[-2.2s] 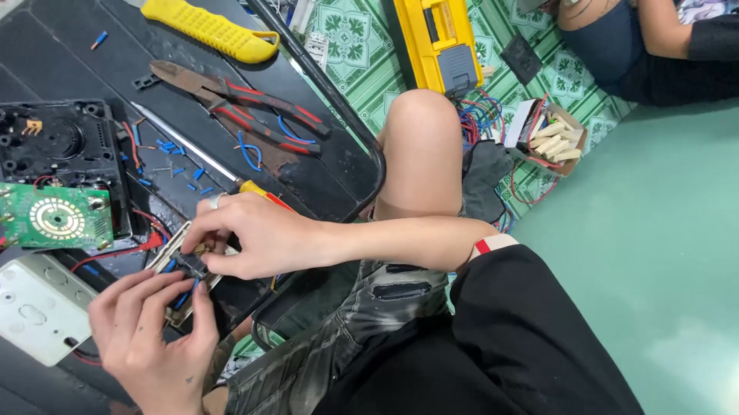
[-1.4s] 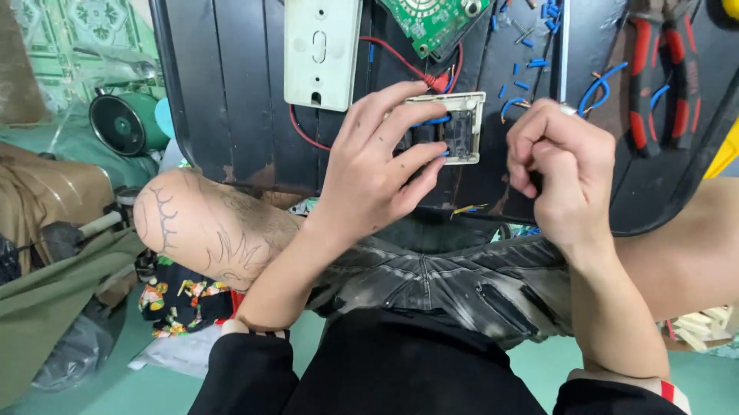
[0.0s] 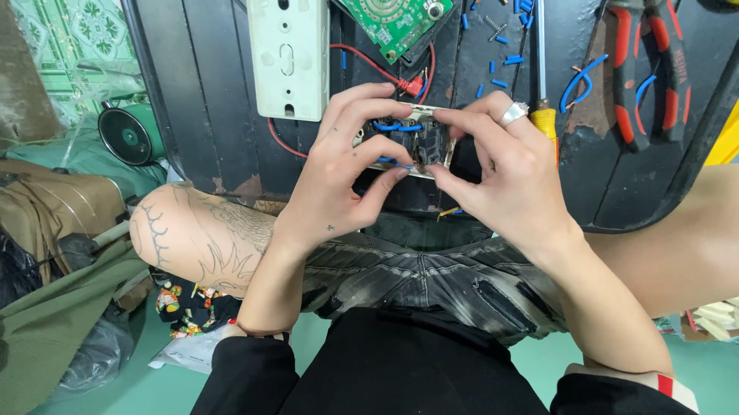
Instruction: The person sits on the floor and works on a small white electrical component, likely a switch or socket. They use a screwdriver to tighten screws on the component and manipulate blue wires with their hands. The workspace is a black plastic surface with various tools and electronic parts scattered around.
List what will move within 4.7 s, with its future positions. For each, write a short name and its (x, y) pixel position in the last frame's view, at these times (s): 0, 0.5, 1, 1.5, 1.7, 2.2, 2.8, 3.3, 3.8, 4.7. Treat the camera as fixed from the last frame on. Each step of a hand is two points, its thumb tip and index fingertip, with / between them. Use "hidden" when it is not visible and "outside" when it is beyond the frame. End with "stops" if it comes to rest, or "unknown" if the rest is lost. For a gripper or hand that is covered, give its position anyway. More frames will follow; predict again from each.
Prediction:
white socket with black back and blue wires: (410, 139) (420, 146) (417, 150) (428, 146) (431, 144) (434, 150) (430, 147) (437, 142) (413, 145) (397, 141)
small brass screw terminal: hidden hidden hidden hidden hidden hidden hidden hidden (478, 169) (449, 167)
left hand: (408, 160)/(405, 161) (420, 171)/(413, 170) (418, 169)/(411, 169) (421, 164)/(420, 175) (425, 164)/(421, 167) (424, 164)/(417, 168) (424, 158)/(416, 162) (432, 157)/(421, 163) (413, 163)/(408, 156) (405, 160)/(389, 163)
right hand: (436, 158)/(437, 112) (431, 177)/(427, 155) (430, 164)/(429, 168) (422, 177)/(426, 178) (432, 169)/(428, 172) (428, 178)/(434, 163) (439, 171)/(435, 166) (432, 170)/(434, 171) (493, 172)/(475, 90) (444, 176)/(464, 107)

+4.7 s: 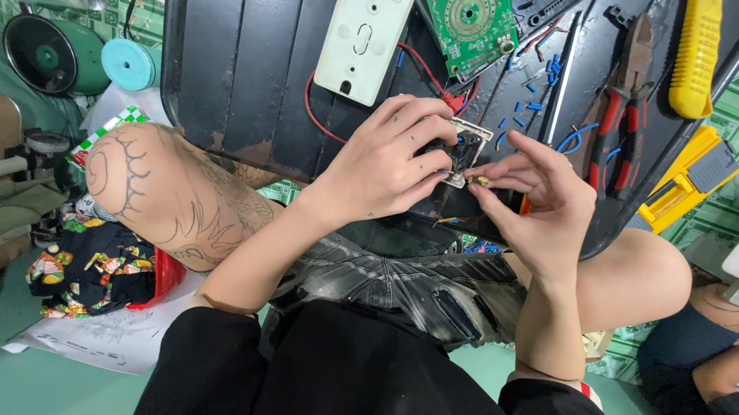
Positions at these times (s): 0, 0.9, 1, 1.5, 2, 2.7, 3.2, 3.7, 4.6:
red and yellow screwdriver: (535, 173) (535, 173) (535, 173) (535, 173) (535, 173) (545, 161) (727, 274) (663, 285) (709, 270)
small brass screw terminal: (482, 181) (471, 198) hidden hidden hidden (448, 127) (446, 132) (444, 137) (453, 176)
left hand: (450, 166)/(435, 165) (477, 206)/(487, 186) (477, 209)/(488, 188) (474, 192)/(484, 188) (469, 207)/(486, 202) (437, 136)/(454, 118) (427, 142)/(451, 121) (438, 151)/(460, 122) (456, 189)/(465, 172)
right hand: (471, 188)/(513, 134) (468, 196)/(494, 176) (470, 193)/(492, 179) (467, 184)/(474, 177) (460, 205)/(474, 203) (551, 135)/(549, 142) (690, 246)/(680, 224) (606, 244)/(649, 266) (661, 251)/(691, 253)

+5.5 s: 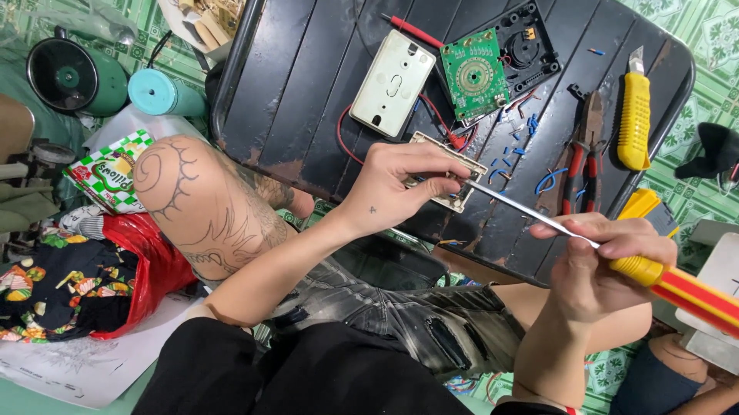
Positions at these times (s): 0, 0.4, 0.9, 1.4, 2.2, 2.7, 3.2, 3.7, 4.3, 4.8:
red and yellow screwdriver: (630, 265) (653, 267) (658, 261) (654, 265) (682, 266) (692, 262) (528, 191) (529, 188) (533, 259) (543, 285)
small brass screw terminal: (457, 179) (465, 193) (468, 195) (469, 195) (470, 188) (472, 192) (472, 200) hidden hidden hidden
left hand: (462, 184)/(466, 173) (472, 203)/(477, 192) (475, 206)/(485, 192) (477, 204)/(484, 189) (477, 199)/(484, 184) (476, 201)/(487, 183) (478, 203)/(485, 189) (486, 210)/(489, 203) (476, 205)/(482, 211) (446, 229)/(444, 208)
right hand: (583, 235)/(610, 251) (560, 224)/(602, 228) (573, 230)/(621, 225) (569, 233)/(613, 224) (613, 243)/(631, 224) (629, 240)/(635, 229) (478, 197)/(487, 183) (469, 201)/(479, 190) (476, 229)/(491, 231) (507, 253)/(509, 250)

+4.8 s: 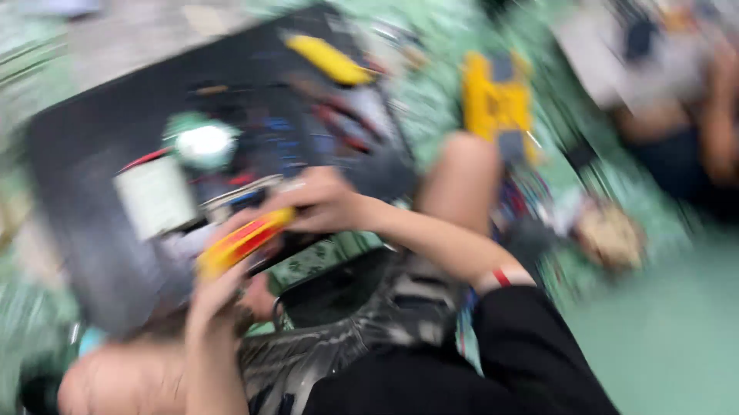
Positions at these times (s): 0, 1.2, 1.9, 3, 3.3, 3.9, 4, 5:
red and yellow screwdriver: (281, 218) (284, 257) (280, 248) (263, 193) (270, 203) (271, 211) stops
left hand: (267, 241)/(265, 230) (242, 217)/(263, 236) (242, 222)/(246, 220) (243, 219)/(225, 209) (241, 217)/(239, 210) (224, 219)/(238, 228) (219, 214)/(235, 213) (222, 215)/(232, 211)
right hand: (272, 220)/(265, 218) (249, 231)/(253, 244) (251, 218)/(256, 224) (242, 215)/(234, 204) (252, 219)/(251, 218) (249, 233)/(249, 225) (250, 226)/(257, 223) (247, 232)/(245, 226)

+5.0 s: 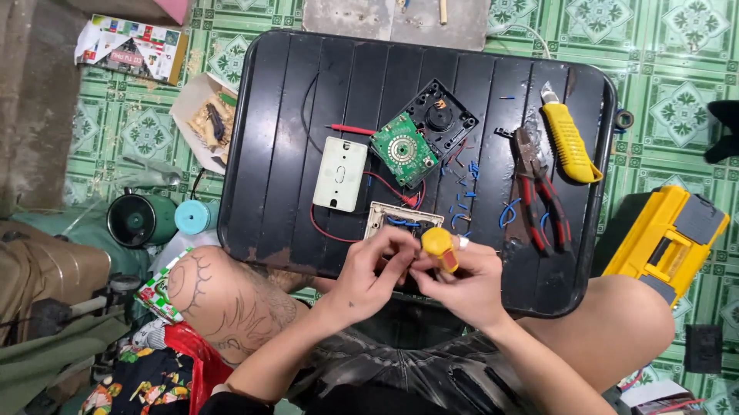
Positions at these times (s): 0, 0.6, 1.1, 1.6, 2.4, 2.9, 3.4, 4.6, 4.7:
white socket with black back and blue wires: (404, 228) (404, 228) (404, 228) (404, 228) (404, 228) (404, 228) (404, 228) (420, 242) (425, 247)
red and yellow screwdriver: (447, 264) (443, 257) (504, 189) (493, 193) (500, 181) stops
small brass screw terminal: hidden hidden (375, 221) (387, 214) (392, 220) (411, 230) (500, 215) (448, 253) (451, 256)
left hand: (409, 247)/(419, 249) (400, 246)/(404, 249) (381, 222)/(373, 216) (392, 222)/(386, 202) (392, 230)/(389, 212) (414, 239)/(401, 239) (419, 234)/(412, 229) (437, 274)/(429, 226) (438, 283)/(429, 230)
right hand: (411, 268)/(416, 265) (410, 265)/(418, 263) (500, 223)/(500, 221) (479, 226)/(488, 219) (506, 200)/(506, 193) (441, 235)/(446, 215) (493, 214)/(501, 208) (445, 264)/(443, 246) (447, 262)/(451, 245)

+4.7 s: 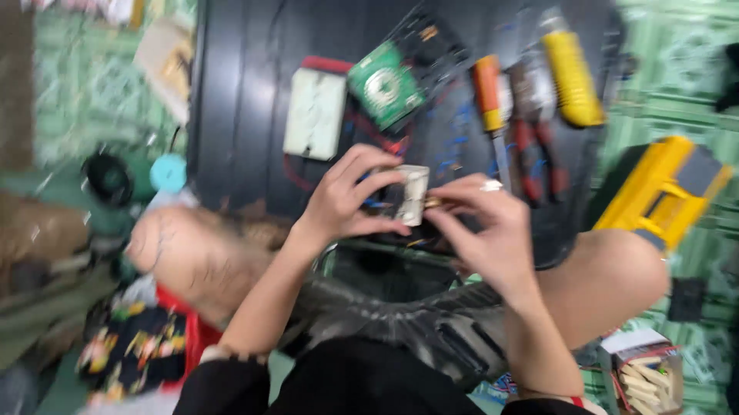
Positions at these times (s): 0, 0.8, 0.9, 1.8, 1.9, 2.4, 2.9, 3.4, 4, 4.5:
white socket with black back and blue wires: (404, 195) (404, 209) (404, 209) (406, 214) (408, 214) (406, 214) (402, 211) (400, 210) (401, 214) (396, 221)
small brass screw terminal: (431, 203) (401, 229) (401, 228) (404, 230) (406, 229) (415, 233) (406, 228) (401, 230) (398, 229) (427, 227)
left hand: (417, 232)/(408, 176) (403, 256)/(404, 188) (403, 256)/(406, 190) (407, 257)/(411, 193) (406, 258)/(411, 193) (405, 261)/(412, 194) (406, 257)/(407, 191) (403, 259)/(406, 190) (388, 241)/(407, 188) (382, 240)/(400, 194)
right hand: (427, 210)/(431, 191) (402, 225)/(406, 225) (406, 225)/(407, 225) (404, 228)/(410, 226) (407, 227)/(412, 225) (419, 232)/(422, 233) (410, 229)/(411, 226) (408, 227)/(411, 229) (399, 228)/(404, 234) (427, 225)/(425, 221)

